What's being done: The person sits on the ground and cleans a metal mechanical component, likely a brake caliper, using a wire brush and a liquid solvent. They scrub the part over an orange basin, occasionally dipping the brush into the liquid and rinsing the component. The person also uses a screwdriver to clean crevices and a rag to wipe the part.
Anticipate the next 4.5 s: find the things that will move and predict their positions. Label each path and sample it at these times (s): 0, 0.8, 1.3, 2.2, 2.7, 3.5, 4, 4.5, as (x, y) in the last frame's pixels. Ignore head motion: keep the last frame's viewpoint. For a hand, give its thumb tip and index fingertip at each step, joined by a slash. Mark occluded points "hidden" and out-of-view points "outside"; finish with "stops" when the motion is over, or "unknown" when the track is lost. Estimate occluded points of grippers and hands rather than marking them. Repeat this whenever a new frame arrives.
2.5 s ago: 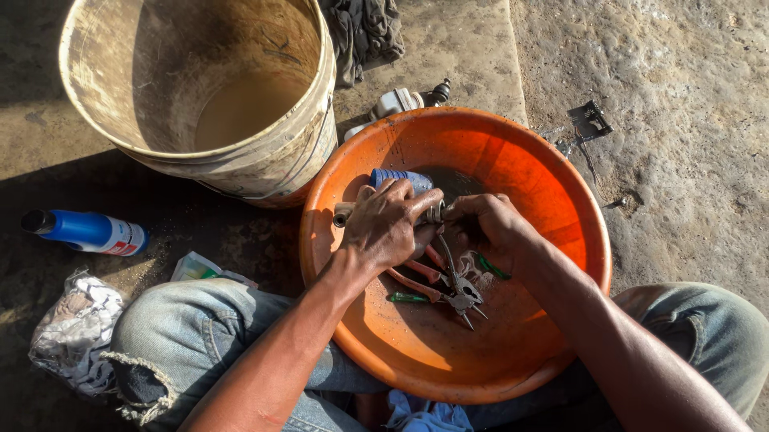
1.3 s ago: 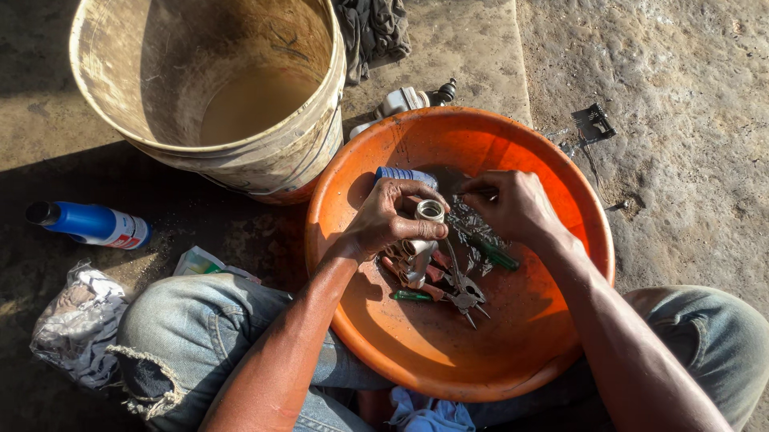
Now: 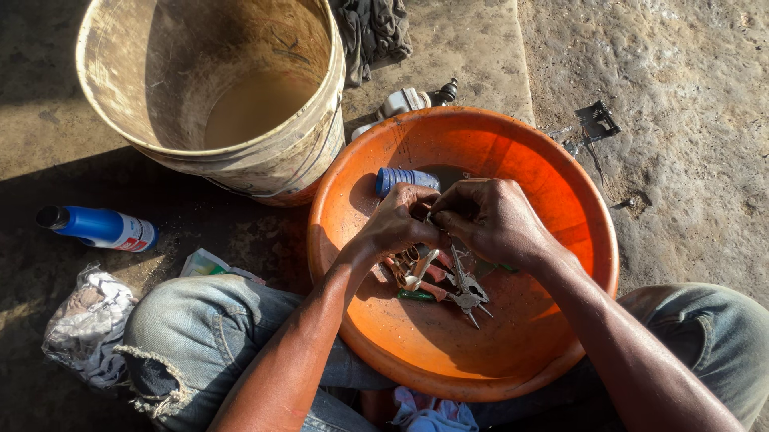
silver metal brake cylinder: (419, 244) (384, 208) (375, 195) (371, 203) (413, 218) (415, 224) (405, 199) (376, 175)
left hand: (439, 245)/(451, 223) (439, 229)/(429, 209) (421, 214)/(428, 217) (416, 223)/(428, 225) (431, 248)/(447, 226) (414, 240)/(428, 210) (412, 185)/(437, 199) (386, 150)/(387, 170)
right hand: (440, 221)/(437, 209) (460, 220)/(456, 202) (434, 218)/(437, 225) (435, 226)/(439, 231) (472, 223)/(463, 206) (432, 217)/(431, 224) (434, 227)/(422, 206) (436, 233)/(430, 218)

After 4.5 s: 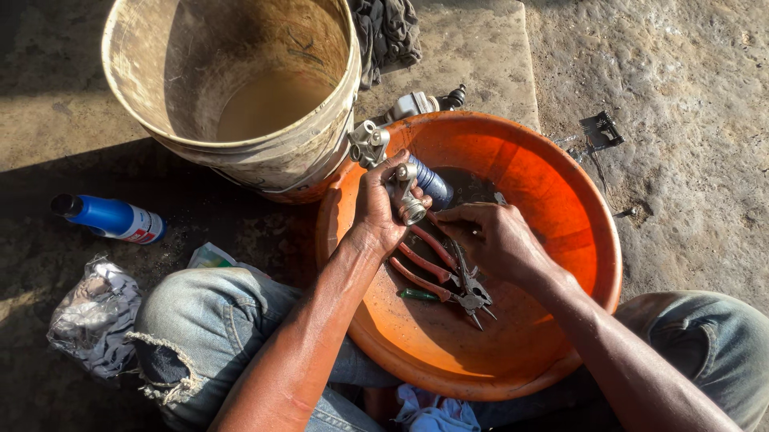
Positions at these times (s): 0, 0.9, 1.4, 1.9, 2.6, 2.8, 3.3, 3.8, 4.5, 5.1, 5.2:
silver metal brake cylinder: (389, 175) (391, 178) (387, 182) (391, 181) (394, 177) (389, 178) (387, 181) (389, 176) (421, 164) (404, 163) (408, 163)
left hand: (400, 151)/(400, 170) (400, 155)/(404, 169) (403, 166)/(405, 178) (407, 167)/(406, 182) (410, 171)/(411, 166) (403, 165)/(400, 174) (405, 176)/(397, 177) (408, 178)/(406, 169) (425, 164)/(431, 163) (410, 158)/(421, 141) (410, 158)/(422, 146)
right hand: (447, 232)/(440, 218) (433, 239)/(424, 215) (431, 239)/(424, 222) (434, 233)/(429, 219) (442, 222)/(433, 215) (431, 241)/(425, 234) (441, 222)/(430, 224) (451, 226)/(441, 229) (443, 238)/(436, 225) (455, 222)/(446, 209) (468, 222)/(460, 210)

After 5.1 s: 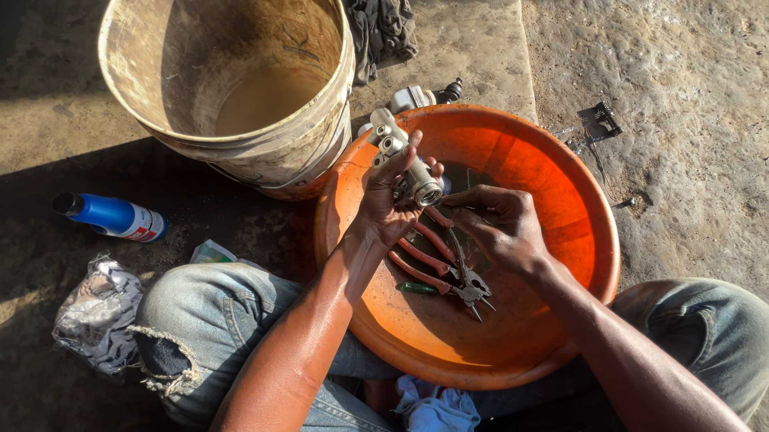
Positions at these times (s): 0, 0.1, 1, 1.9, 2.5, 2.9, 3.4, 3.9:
silver metal brake cylinder: (402, 157) (406, 157) (399, 168) (395, 163) (386, 176) stops
left hand: (408, 152)/(419, 135) (408, 152)/(421, 140) (417, 162)/(418, 163) (404, 160)/(403, 156) (387, 172)/(403, 171) (403, 177)/(399, 176) (412, 182)/(405, 179) (388, 183)/(399, 173)
right hand: (454, 214)/(445, 202) (467, 214)/(459, 202) (442, 211)/(439, 198) (489, 193)/(485, 183) (451, 221)/(442, 206) (424, 233)/(416, 210) (425, 228)/(421, 216) (449, 223)/(440, 218)

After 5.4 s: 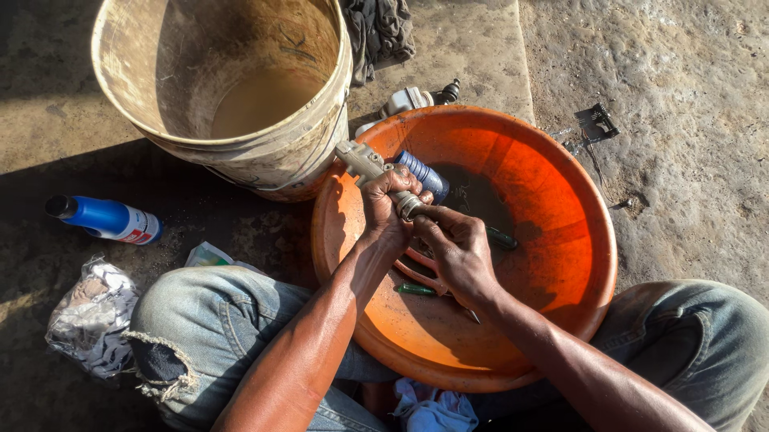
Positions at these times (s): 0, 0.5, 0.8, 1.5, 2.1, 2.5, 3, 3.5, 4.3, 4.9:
silver metal brake cylinder: (379, 179) (380, 173) (381, 175) (386, 166) (389, 168) (394, 174) (395, 172) (399, 172) (406, 159) (409, 161)
left hand: (405, 182)/(398, 182) (403, 180)/(395, 179) (411, 186)/(401, 185) (424, 189)/(409, 188) (424, 196)/(412, 199) (425, 197)/(419, 195) (427, 195)/(424, 186) (429, 196)/(420, 192) (445, 190)/(440, 187) (451, 187)/(440, 193)
right hand: (418, 222)/(409, 211) (414, 225)/(408, 207) (429, 219)/(420, 219) (428, 226)/(424, 213) (424, 229)/(419, 216) (448, 212)/(440, 203) (449, 214)/(438, 208) (446, 210)/(438, 208) (465, 219)/(451, 211) (452, 232)/(441, 221)

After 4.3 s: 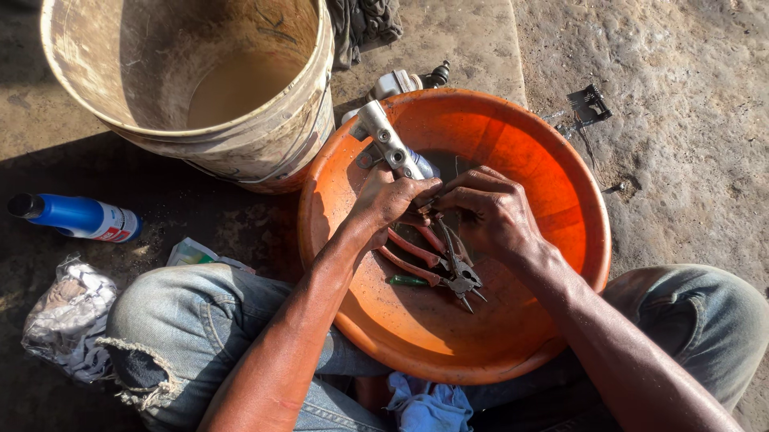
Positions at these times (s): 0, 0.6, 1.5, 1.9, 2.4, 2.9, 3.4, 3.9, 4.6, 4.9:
left hand: (436, 181)/(430, 179) (442, 178)/(431, 184) (426, 171)/(430, 173) stops
right hand: (457, 211)/(442, 204) (443, 225)/(431, 214) (453, 195)/(449, 185) (449, 200)/(447, 185) (464, 195)/(452, 185) (451, 203)/(442, 196) (446, 210)/(436, 204) (446, 213)/(437, 208) (445, 203)/(434, 197) (446, 204)/(437, 194)

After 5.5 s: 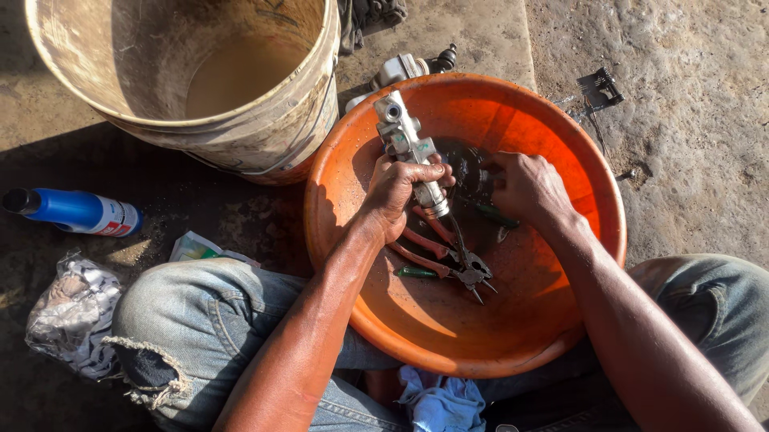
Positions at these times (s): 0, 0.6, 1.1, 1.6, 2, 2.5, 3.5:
silver metal brake cylinder: (412, 154) (408, 179) (410, 188) (380, 170) (396, 180) (404, 184) (435, 192)
blue ribbed plastic cup: (434, 150) (434, 150) (434, 150) (407, 170) (500, 169) (512, 156) (480, 113)
left hand: (440, 166)/(436, 153) (385, 127)/(410, 146) (392, 131)/(416, 153) (376, 117)/(383, 116) (385, 131)/(398, 132) (394, 130)/(406, 140) (430, 152)/(437, 162)
right hand: (498, 188)/(488, 166) (459, 151)/(458, 171) (458, 242)/(419, 209) (420, 194)/(407, 142) (512, 197)/(493, 148) (502, 180)/(490, 137) (487, 147)/(448, 109)

